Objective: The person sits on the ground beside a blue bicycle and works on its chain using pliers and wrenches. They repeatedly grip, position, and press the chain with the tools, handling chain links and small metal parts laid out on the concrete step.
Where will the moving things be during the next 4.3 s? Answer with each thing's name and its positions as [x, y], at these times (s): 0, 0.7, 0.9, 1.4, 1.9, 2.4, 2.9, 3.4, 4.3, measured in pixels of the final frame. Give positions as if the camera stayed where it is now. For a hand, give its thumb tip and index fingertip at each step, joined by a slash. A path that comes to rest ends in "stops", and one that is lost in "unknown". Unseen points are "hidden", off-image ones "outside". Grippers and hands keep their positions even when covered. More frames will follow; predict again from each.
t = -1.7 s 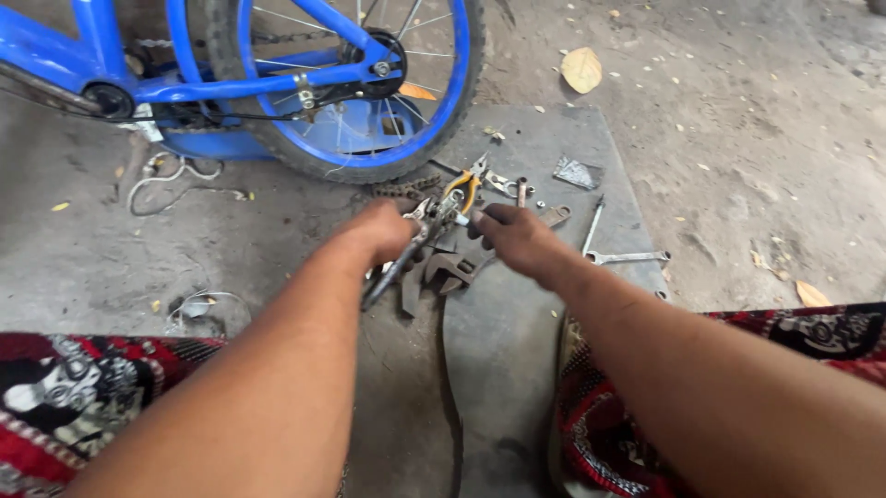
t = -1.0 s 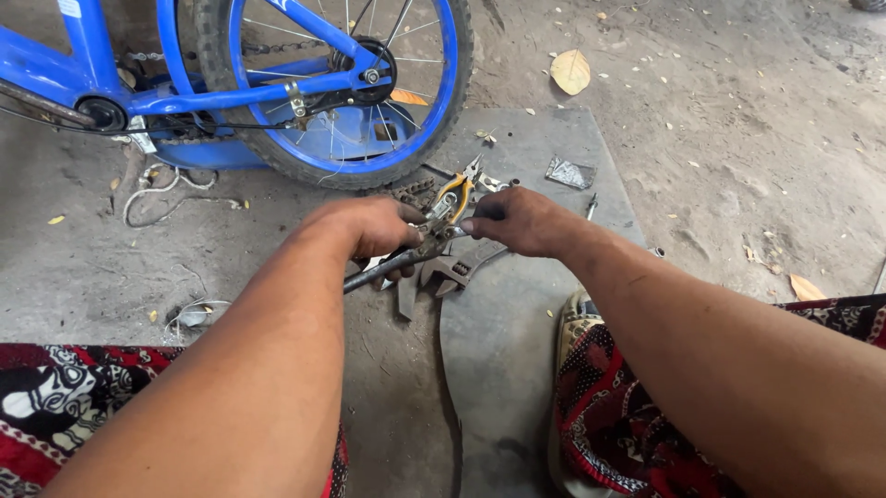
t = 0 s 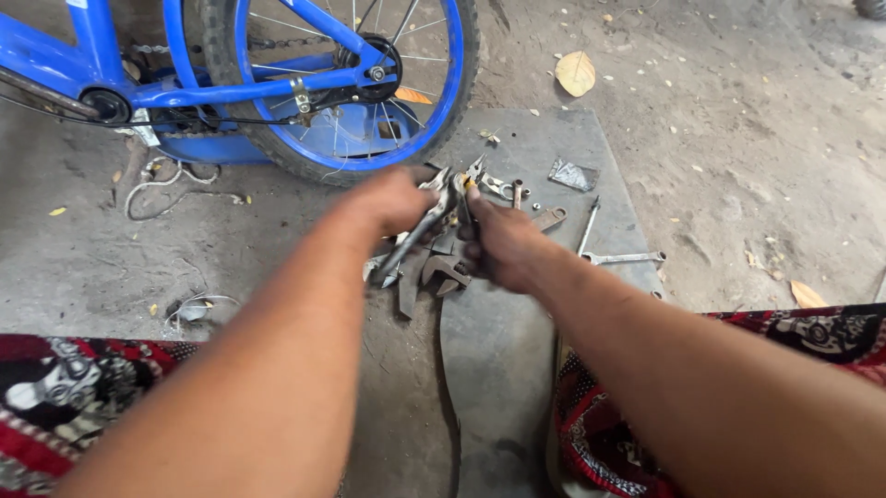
metal locking pliers: [415, 232] [448, 196] [460, 193] [423, 241] [412, 249] [444, 194] [420, 233] [416, 240] [448, 196]
slim combination wrench: [468, 221] [505, 175] [503, 176] [492, 195] [505, 223] [459, 210] [483, 203] [501, 222] [462, 217]
left hand: [438, 197]/[438, 180] [453, 200]/[451, 176] [459, 204]/[457, 178] [442, 199]/[437, 186] [442, 218]/[450, 213] [450, 180]/[435, 162] [441, 200]/[430, 178] [441, 217]/[442, 195] [434, 180]/[440, 171]
right hand: [469, 190]/[460, 218] [479, 171]/[488, 190] [483, 176]/[494, 190] [488, 178]/[485, 210] [473, 206]/[487, 218] [469, 172]/[453, 196] [474, 193]/[476, 210] [480, 203]/[485, 212] [467, 187]/[459, 203]

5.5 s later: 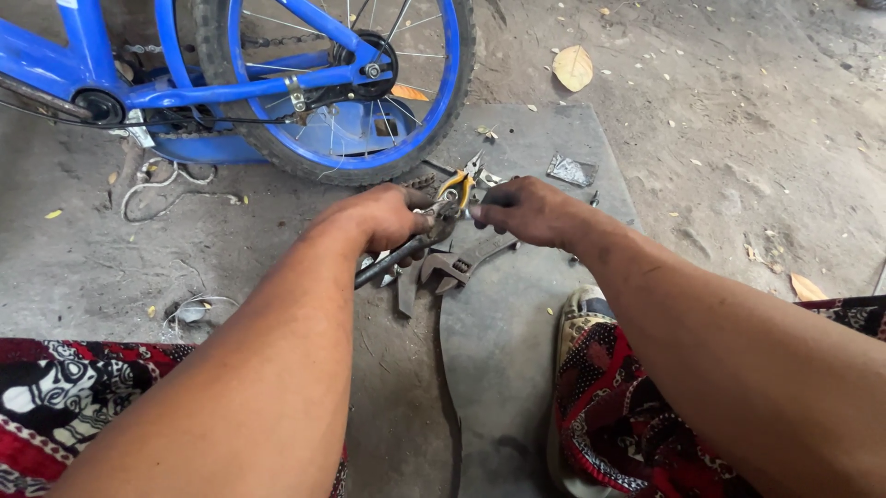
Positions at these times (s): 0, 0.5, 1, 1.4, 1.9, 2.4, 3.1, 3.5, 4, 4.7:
metal locking pliers: [406, 250] [403, 245] [451, 191] [430, 252] [467, 191] [472, 190] [433, 236] [430, 234] [432, 232] [399, 238]
slim combination wrench: [490, 224] [483, 225] [470, 225] [510, 185] [507, 178] [510, 217] [504, 220] [478, 220] [469, 209] [503, 205]
left hand: [434, 226]/[435, 205] [431, 222]/[439, 210] [442, 198]/[449, 172] [444, 211]/[443, 190] [467, 206]/[469, 173] [469, 207]/[471, 172] [454, 183]/[442, 174] [445, 186]/[442, 168] [448, 172]/[463, 173] [426, 194]/[419, 171]
right hand: [474, 211]/[483, 223] [466, 209]/[472, 225] [477, 182]/[462, 210] [474, 185]/[494, 192] [493, 171]/[506, 181] [503, 167]/[491, 193] [503, 177]/[483, 197] [476, 176]/[458, 192] [472, 167]/[458, 184] [491, 166]/[477, 185]

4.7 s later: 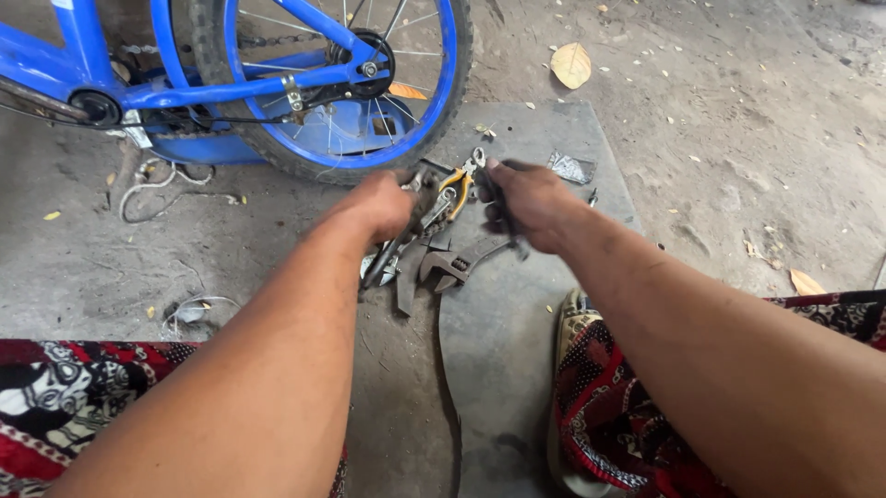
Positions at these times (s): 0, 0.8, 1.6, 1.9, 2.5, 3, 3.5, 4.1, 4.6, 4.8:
metal locking pliers: [397, 238] [420, 233] [404, 239] [418, 241] [408, 246] [415, 240] [423, 231] [407, 246] [413, 238] [416, 238]
slim combination wrench: [501, 205] [455, 220] [470, 227] [455, 226] [486, 218] [457, 229] [461, 217] [495, 210] [460, 224] [452, 224]
left hand: [424, 193]/[417, 171] [429, 199]/[457, 173] [423, 202]/[419, 178] [435, 200]/[456, 189] [428, 223]/[443, 214] [425, 199]/[422, 170] [436, 199]/[463, 185] [430, 201]/[447, 209] [428, 191]/[448, 198] [433, 192]/[446, 198]
right hand: [489, 165]/[475, 184] [460, 181]/[447, 188] [474, 191]/[453, 204] [463, 190]/[445, 198] [482, 202]/[485, 213] [461, 193]/[440, 201] [469, 177]/[449, 187] [484, 185]/[486, 196] [464, 188]/[448, 194] [461, 188]/[440, 191]

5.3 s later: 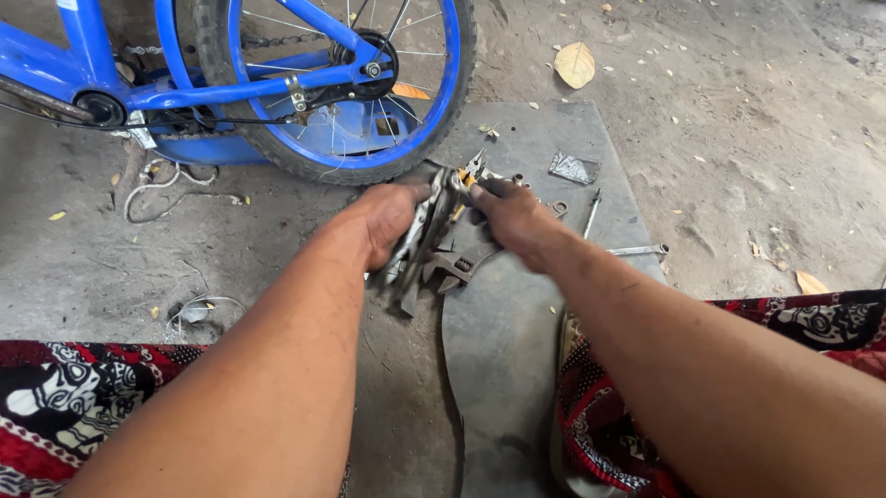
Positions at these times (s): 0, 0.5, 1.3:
metal locking pliers: [417, 238] [399, 246] [420, 237]
slim combination wrench: [479, 208] [489, 240] [452, 227]
left hand: [434, 193]/[453, 209] [418, 198]/[431, 214] [436, 187]/[447, 201]
right hand: [473, 189]/[465, 208] [482, 200]/[472, 210] [460, 187]/[444, 192]

